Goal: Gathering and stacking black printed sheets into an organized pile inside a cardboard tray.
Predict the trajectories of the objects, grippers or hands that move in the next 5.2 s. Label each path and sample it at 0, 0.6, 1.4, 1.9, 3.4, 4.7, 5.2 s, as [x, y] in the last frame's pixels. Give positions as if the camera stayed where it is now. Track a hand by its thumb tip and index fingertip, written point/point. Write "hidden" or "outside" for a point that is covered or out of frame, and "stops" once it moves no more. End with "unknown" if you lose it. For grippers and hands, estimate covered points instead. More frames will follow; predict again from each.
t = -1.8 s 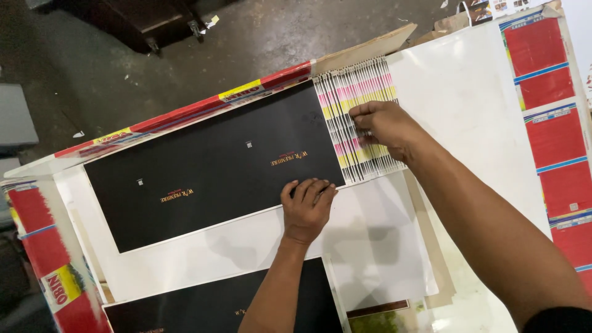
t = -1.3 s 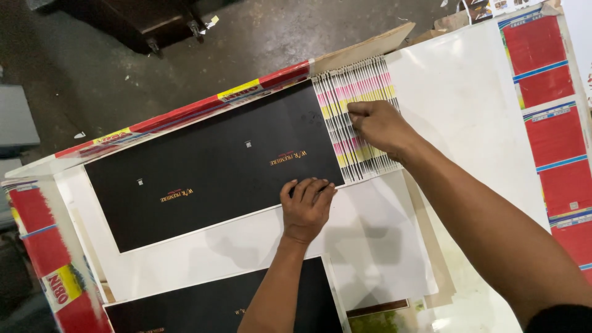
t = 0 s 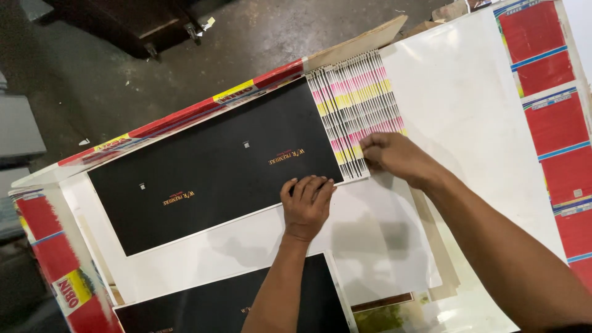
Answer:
fanned stack of black printed sheets with colour-bar edges: [245, 155] [245, 155] [245, 155] [245, 155] [245, 155] [260, 155] [262, 153]
left hand: [335, 186]/[333, 181] [336, 192]/[330, 182] [335, 192]/[329, 183] [323, 192]/[323, 186] [328, 191]/[334, 183] [240, 211]/[241, 221] [242, 211]/[245, 220]
right hand: [365, 154]/[358, 150] [365, 222]/[368, 190] [351, 226]/[371, 179] [322, 188]/[318, 180] [519, 279]/[561, 288] [344, 182]/[337, 180] [345, 179]/[340, 176]

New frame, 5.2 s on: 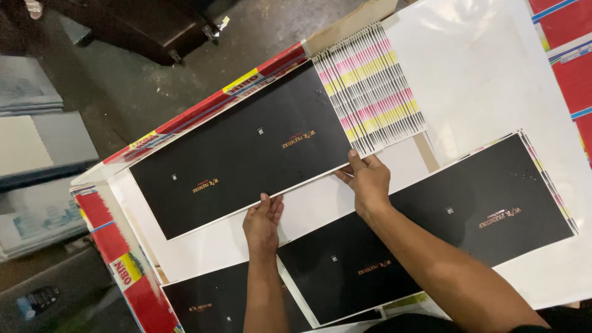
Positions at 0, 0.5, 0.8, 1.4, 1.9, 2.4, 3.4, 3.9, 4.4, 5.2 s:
fanned stack of black printed sheets with colour-bar edges: [276, 139] [273, 140] [270, 137] [254, 141] stops
thin bunch of glossy black printed sheets: [426, 230] [426, 230] [426, 230] [426, 230] [414, 235] [415, 240] [375, 327] [278, 302] [270, 294] [257, 275]
left hand: [261, 194]/[264, 202] [249, 203]/[255, 204] [252, 205]/[261, 200] [318, 174]/[318, 172] [337, 198]/[330, 187] [366, 229]/[348, 213] outside/[319, 316] [244, 271]/[236, 259] [235, 261]/[231, 255] [188, 256]/[185, 249]
right hand: [353, 153]/[350, 152] [361, 164]/[369, 152] [367, 165]/[367, 147] [384, 178]/[382, 159] [508, 201]/[542, 163] [503, 200]/[539, 161] [523, 275]/[520, 259] [380, 279]/[389, 274] [367, 272]/[371, 264] [376, 241]/[373, 222]

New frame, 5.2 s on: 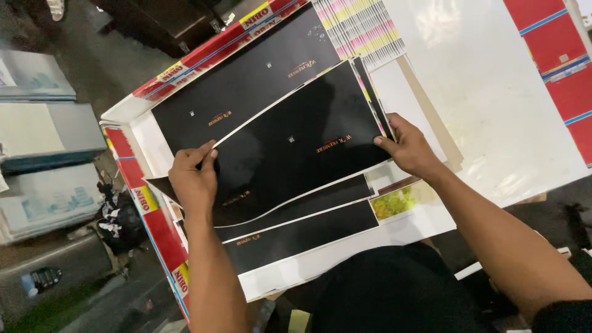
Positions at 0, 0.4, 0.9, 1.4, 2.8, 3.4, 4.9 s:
left hand: [215, 152]/[213, 144] [212, 155]/[208, 145] [213, 154]/[211, 146] [215, 155]/[212, 149] [218, 154]/[217, 149] [219, 154]/[217, 147] [228, 155]/[225, 150]

